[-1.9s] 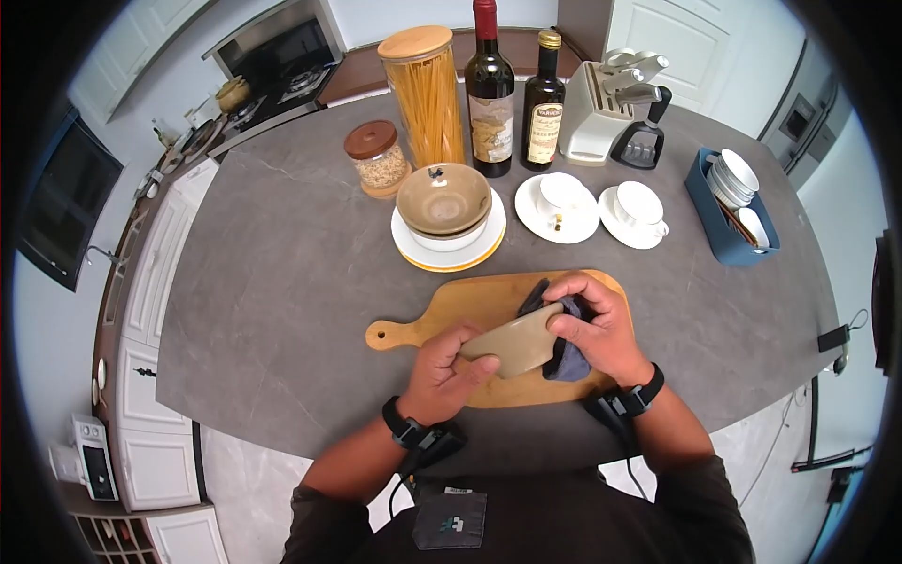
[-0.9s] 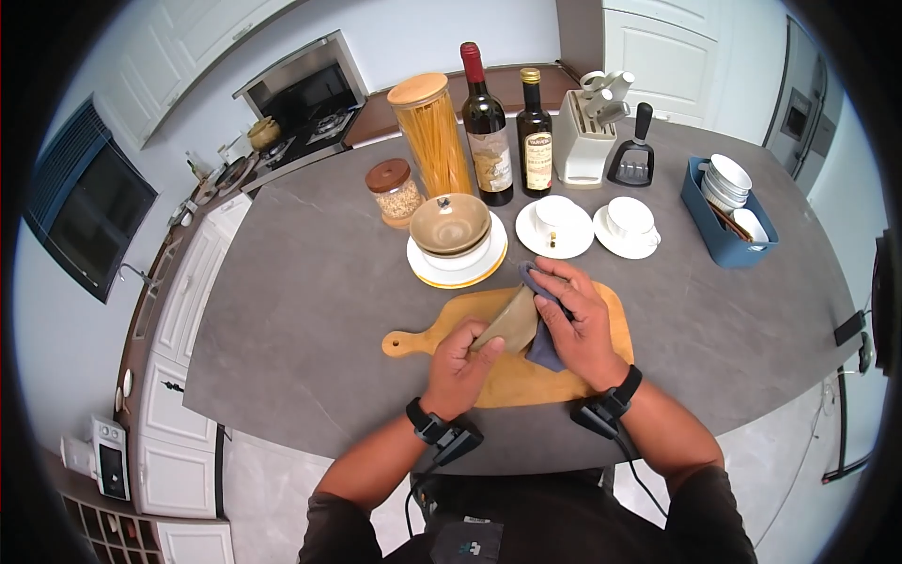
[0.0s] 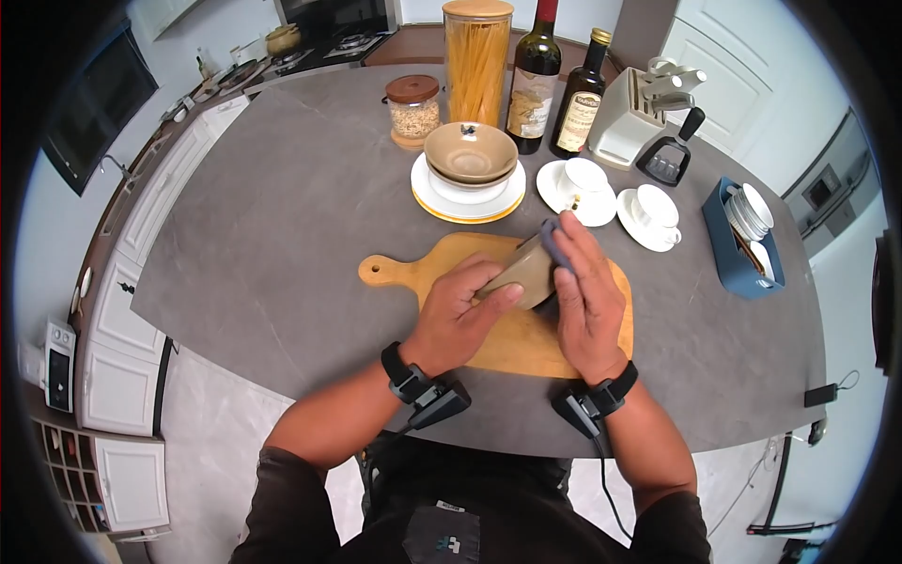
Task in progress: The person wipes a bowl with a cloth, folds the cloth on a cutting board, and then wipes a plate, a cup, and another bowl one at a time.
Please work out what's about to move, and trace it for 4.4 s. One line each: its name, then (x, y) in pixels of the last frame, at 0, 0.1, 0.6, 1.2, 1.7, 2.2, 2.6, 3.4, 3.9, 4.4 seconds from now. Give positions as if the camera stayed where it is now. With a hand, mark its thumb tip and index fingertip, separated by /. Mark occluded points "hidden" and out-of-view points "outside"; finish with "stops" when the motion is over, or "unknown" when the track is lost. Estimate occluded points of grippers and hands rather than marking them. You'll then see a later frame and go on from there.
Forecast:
tan ceramic bowl: (521, 275) (528, 273) (523, 265) (510, 261) (505, 242) (511, 251) (525, 269) (527, 255) (541, 272) (511, 235)
blue-grey cloth: (554, 254) (564, 258) (556, 279) (547, 282) (515, 273) (549, 291) (532, 257) (541, 249) (558, 234) (542, 255)
left hand: (516, 290)/(511, 286) (516, 294)/(511, 291) (505, 280)/(508, 280) (488, 270)/(502, 259) (485, 261)/(497, 254) (489, 263)/(498, 265) (511, 294)/(511, 289) (511, 292)/(507, 287) (521, 301)/(517, 297) (488, 264)/(492, 265)
right hand: (560, 271)/(557, 235) (571, 258)/(568, 220) (570, 254)/(560, 228) (560, 263)/(553, 236) (521, 307)/(504, 289) (562, 266)/(556, 250) (531, 308)/(519, 280) (534, 306)/(520, 279) (584, 243)/(567, 230) (519, 301)/(510, 281)

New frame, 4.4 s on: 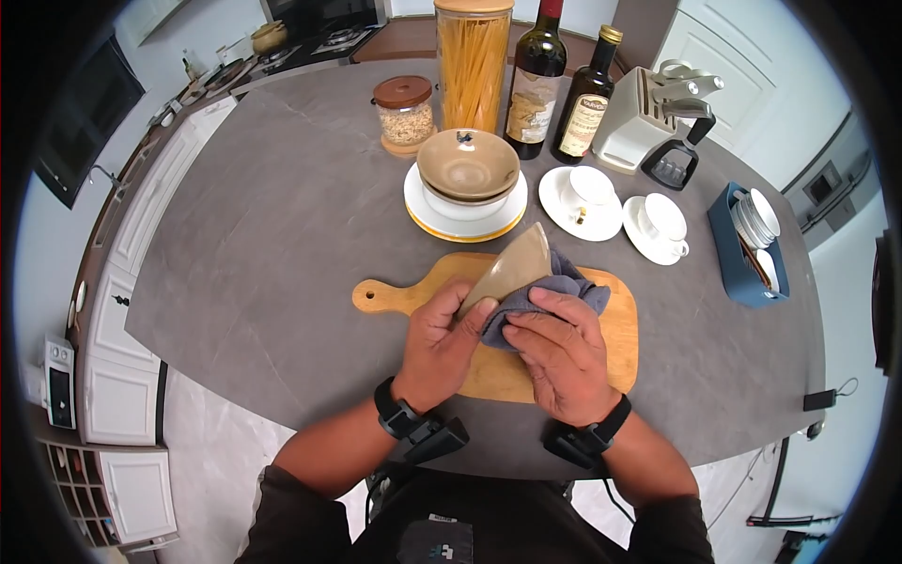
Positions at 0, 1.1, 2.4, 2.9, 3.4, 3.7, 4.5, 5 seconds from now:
tan ceramic bowl: (516, 269) (520, 285) (554, 320) (554, 330) (533, 343) (524, 323) (530, 322) (539, 315)
blue-grey cloth: (550, 296) (555, 295) (561, 272) (567, 276) (566, 295) (560, 298) (549, 287) (570, 282)
left hand: (491, 304)/(495, 302) (500, 315)/(501, 313) (529, 355)/(523, 346) (542, 372)/(533, 358) (547, 375)/(535, 356) (532, 353)/(532, 325) (524, 357)/(533, 327) (545, 373)/(543, 340)
right hand: (524, 344)/(515, 328) (554, 322)/(550, 307) (597, 273)/(574, 253) (596, 287)/(579, 269) (561, 332)/(555, 315) (546, 344)/(548, 319) (549, 336)/(546, 301) (573, 313)/(568, 271)

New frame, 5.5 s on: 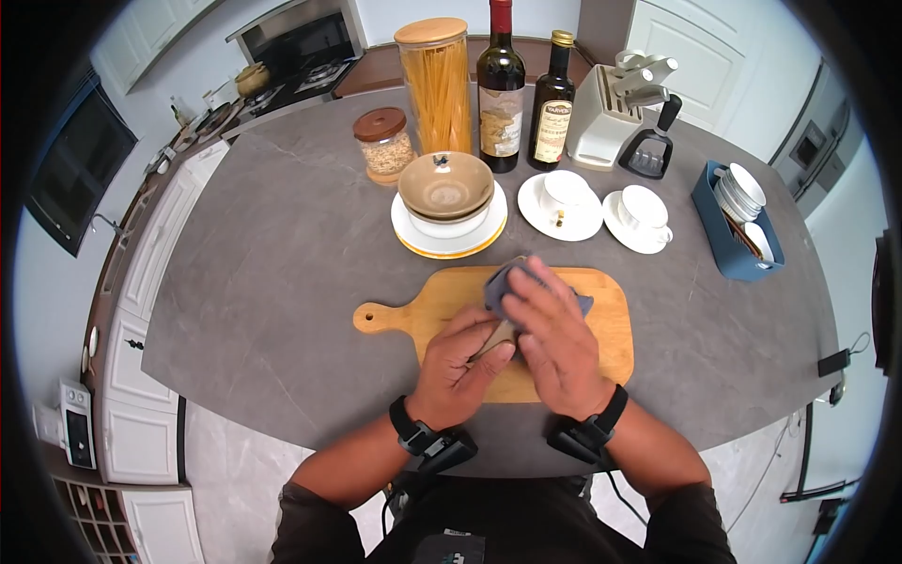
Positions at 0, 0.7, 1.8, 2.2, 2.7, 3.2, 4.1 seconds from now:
tan ceramic bowl: (499, 330) (525, 320) (482, 307) (490, 290) (510, 317) (503, 325) (524, 354)
blue-grey cloth: (507, 285) (565, 339) (525, 293) (549, 298) (540, 284) (516, 282) (533, 291)
left hand: (505, 350)/(511, 332) (495, 343)/(511, 317) (450, 311)/(475, 297) (454, 317)/(479, 302) (484, 339)/(499, 318) (492, 340)/(507, 327) (519, 371)/(513, 359)
right hand: (524, 337)/(508, 300) (564, 280)/(545, 259) (536, 318)/(528, 288) (508, 363)/(490, 337) (541, 317)/(539, 274) (519, 346)/(509, 295) (563, 305)/(549, 311)

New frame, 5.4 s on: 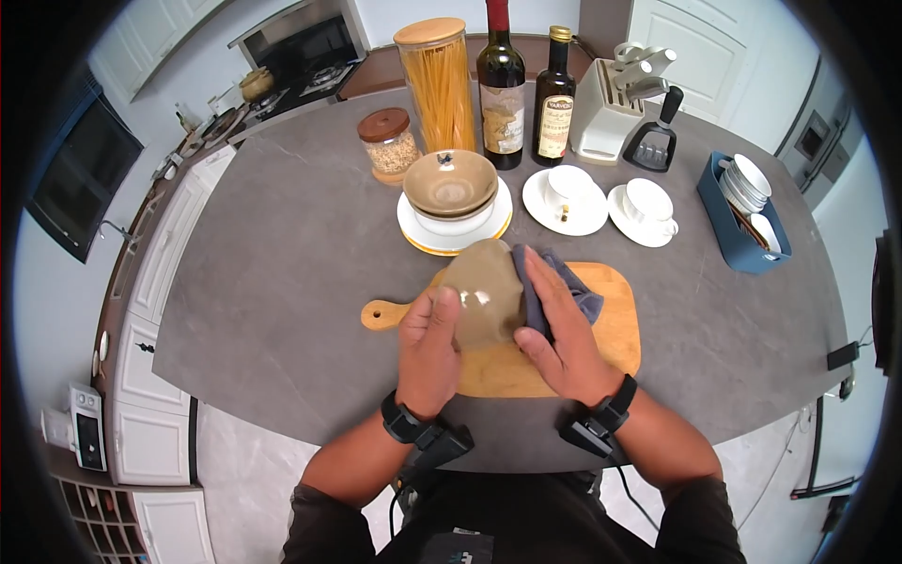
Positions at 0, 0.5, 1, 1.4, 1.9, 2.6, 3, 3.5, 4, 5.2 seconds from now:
tan ceramic bowl: (482, 293) (423, 242) (471, 157) (483, 169) (481, 167) (455, 172) (451, 171) (348, 185) (342, 206) (338, 209)
blue-grey cloth: (558, 290) (558, 299) (566, 302) (573, 301) (570, 298) (564, 300) (565, 298) (562, 301) (561, 302) (543, 304)
stack of two tan bowls: (451, 185) (451, 185) (451, 185) (451, 185) (451, 185) (444, 208) (444, 208) (358, 218) (354, 235) (359, 238)
left hand: (443, 293)/(470, 288) (372, 238)/(398, 226) (480, 192)/(463, 185) (489, 205)/(476, 199) (485, 204)/(478, 190) (430, 189)/(436, 194) (426, 199)/(434, 192) (331, 215)/(342, 213) (328, 232)/(337, 231) (311, 227)/(316, 250)
right hand: (508, 348)/(523, 269) (517, 353)/(501, 324) (523, 353)/(511, 328) (524, 352)/(511, 329) (523, 352)/(510, 329) (521, 354)/(507, 326) (521, 353)/(508, 327) (521, 355)/(507, 329) (521, 354)/(505, 329) (510, 354)/(496, 330)

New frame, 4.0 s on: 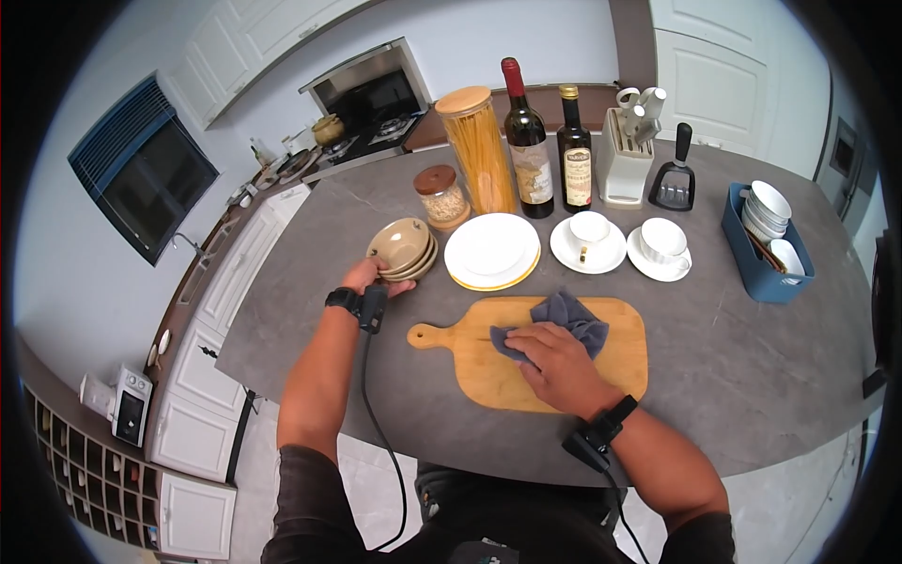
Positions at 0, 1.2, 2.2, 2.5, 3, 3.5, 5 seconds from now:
left hand: (387, 265)/(395, 266) (372, 259)/(376, 278) (378, 262)/(385, 272) (383, 263)/(392, 273) (386, 263)/(393, 273) (388, 260)/(395, 279) (469, 272)/(462, 294)

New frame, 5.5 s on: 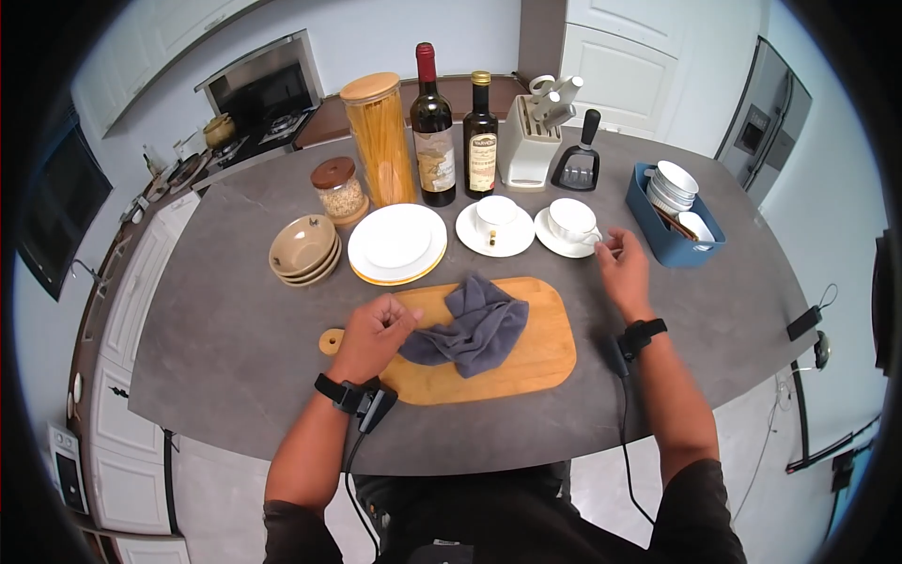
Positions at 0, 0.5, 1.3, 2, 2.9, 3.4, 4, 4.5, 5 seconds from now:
blue-grey cloth: (474, 329) (474, 329) (474, 329) (474, 329) (474, 329) (474, 329) (474, 329) (460, 307) (537, 367)
right hand: (595, 247)/(607, 234) (584, 249)/(592, 250) (581, 253)/(592, 250) (581, 250)/(590, 251) (609, 238)/(617, 246) (716, 218)/(705, 235) (591, 282)/(593, 276) (458, 354)/(465, 327) (546, 400)/(550, 375)

